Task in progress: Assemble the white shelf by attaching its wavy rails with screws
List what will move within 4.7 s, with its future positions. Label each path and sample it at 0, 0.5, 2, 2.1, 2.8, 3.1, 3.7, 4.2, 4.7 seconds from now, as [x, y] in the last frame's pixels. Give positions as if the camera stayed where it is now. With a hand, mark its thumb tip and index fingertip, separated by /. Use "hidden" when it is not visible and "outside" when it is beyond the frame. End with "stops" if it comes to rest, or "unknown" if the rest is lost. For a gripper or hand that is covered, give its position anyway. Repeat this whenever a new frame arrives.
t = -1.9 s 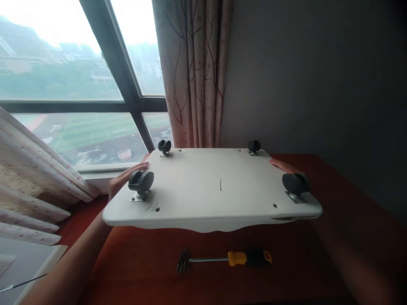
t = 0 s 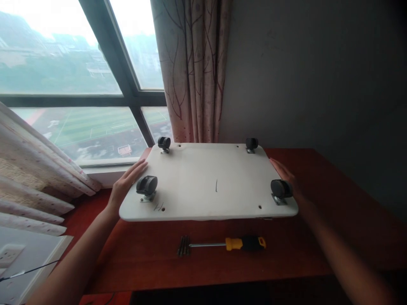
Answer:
yellow and black screwdriver: [231, 244] [231, 244] [239, 247] [242, 245] [257, 246] [256, 246] [259, 248] [263, 251] [267, 252]
dark metal screw: [188, 247] [188, 247] hidden hidden hidden hidden hidden hidden [213, 244]
right hand: [277, 176]/[270, 160] [303, 222]/[298, 211] [261, 253]/[254, 243] [264, 252]/[257, 241] [280, 253]/[273, 243] [280, 254]/[273, 244] [283, 256]/[275, 245] [291, 256]/[282, 245] [296, 257]/[286, 246]

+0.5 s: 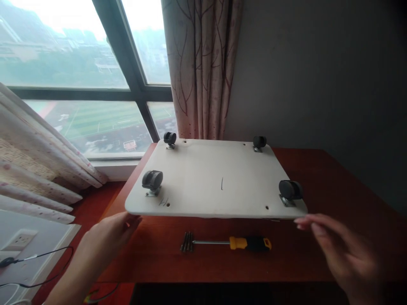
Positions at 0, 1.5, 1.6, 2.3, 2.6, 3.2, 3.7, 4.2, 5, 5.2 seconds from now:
yellow and black screwdriver: [236, 243] [242, 246] [246, 244] [261, 246] [260, 246] [263, 248] [268, 251] [272, 253] [378, 218] [360, 186]
dark metal screw: [191, 242] hidden hidden hidden hidden hidden hidden [216, 241] [269, 217] [273, 205]
right hand: [312, 225]/[307, 213] [265, 253]/[258, 243] [268, 253]/[261, 241] [285, 255]/[277, 245] [285, 256]/[278, 245] [288, 258]/[280, 247] [297, 259]/[287, 247] [303, 260]/[292, 248] [401, 186]/[373, 148] [371, 148]/[347, 125]

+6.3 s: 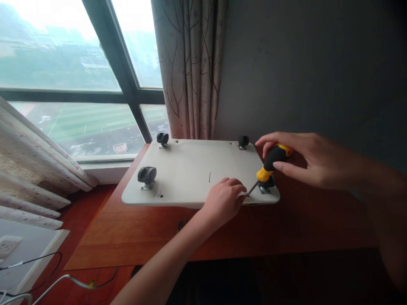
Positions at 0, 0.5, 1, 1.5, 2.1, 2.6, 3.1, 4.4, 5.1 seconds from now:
left hand: [244, 196]/[247, 195] [211, 225]/[218, 212] [209, 232]/[218, 226] [209, 229]/[219, 220] [186, 216]/[193, 197] stops
right hand: [273, 165]/[258, 148] [279, 160]/[264, 150] [274, 167]/[266, 157] [276, 166]/[266, 156] [273, 170]/[267, 154] [279, 166]/[267, 149] [275, 165]/[265, 146] [277, 169]/[268, 160] [270, 162]/[272, 148]

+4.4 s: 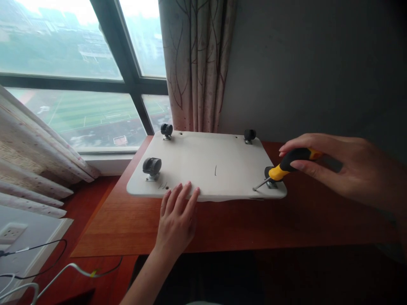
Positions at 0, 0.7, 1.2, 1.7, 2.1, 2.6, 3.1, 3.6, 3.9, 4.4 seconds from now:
yellow and black screwdriver: [279, 171] [282, 169] [287, 165] [285, 182] [284, 196] [280, 201] [279, 202] [278, 202] [279, 199] [277, 195]
dark metal screw: hidden hidden hidden [189, 219] hidden hidden hidden hidden [208, 219] [220, 220]
left hand: [190, 209]/[199, 190] [191, 209]/[198, 190] [193, 211]/[199, 190] [177, 228]/[185, 222] [181, 224]/[187, 218] [182, 223]/[193, 218] [191, 222]/[200, 219] [193, 221]/[201, 219] [205, 220]/[209, 221] [222, 224]/[225, 222]
right hand: [292, 162]/[282, 153] [286, 154]/[287, 141] [302, 148]/[298, 125] unknown

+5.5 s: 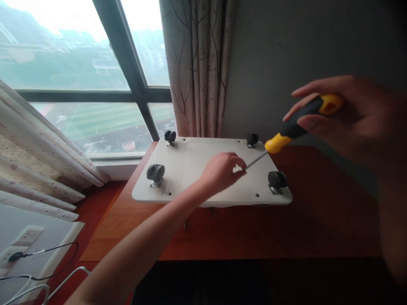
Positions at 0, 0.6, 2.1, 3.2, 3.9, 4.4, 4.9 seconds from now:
yellow and black screwdriver: [281, 140] [251, 111] [250, 117] stops
dark metal screw: [243, 169] [239, 140] stops
left hand: [244, 172]/[245, 171] [241, 138]/[241, 136] [190, 218]/[199, 197] stops
right hand: [294, 123]/[291, 96] [248, 97]/[251, 88] [250, 104]/[251, 100] [246, 103]/[248, 99] [248, 102]/[253, 101] [252, 104]/[249, 100] [247, 105]/[246, 100]

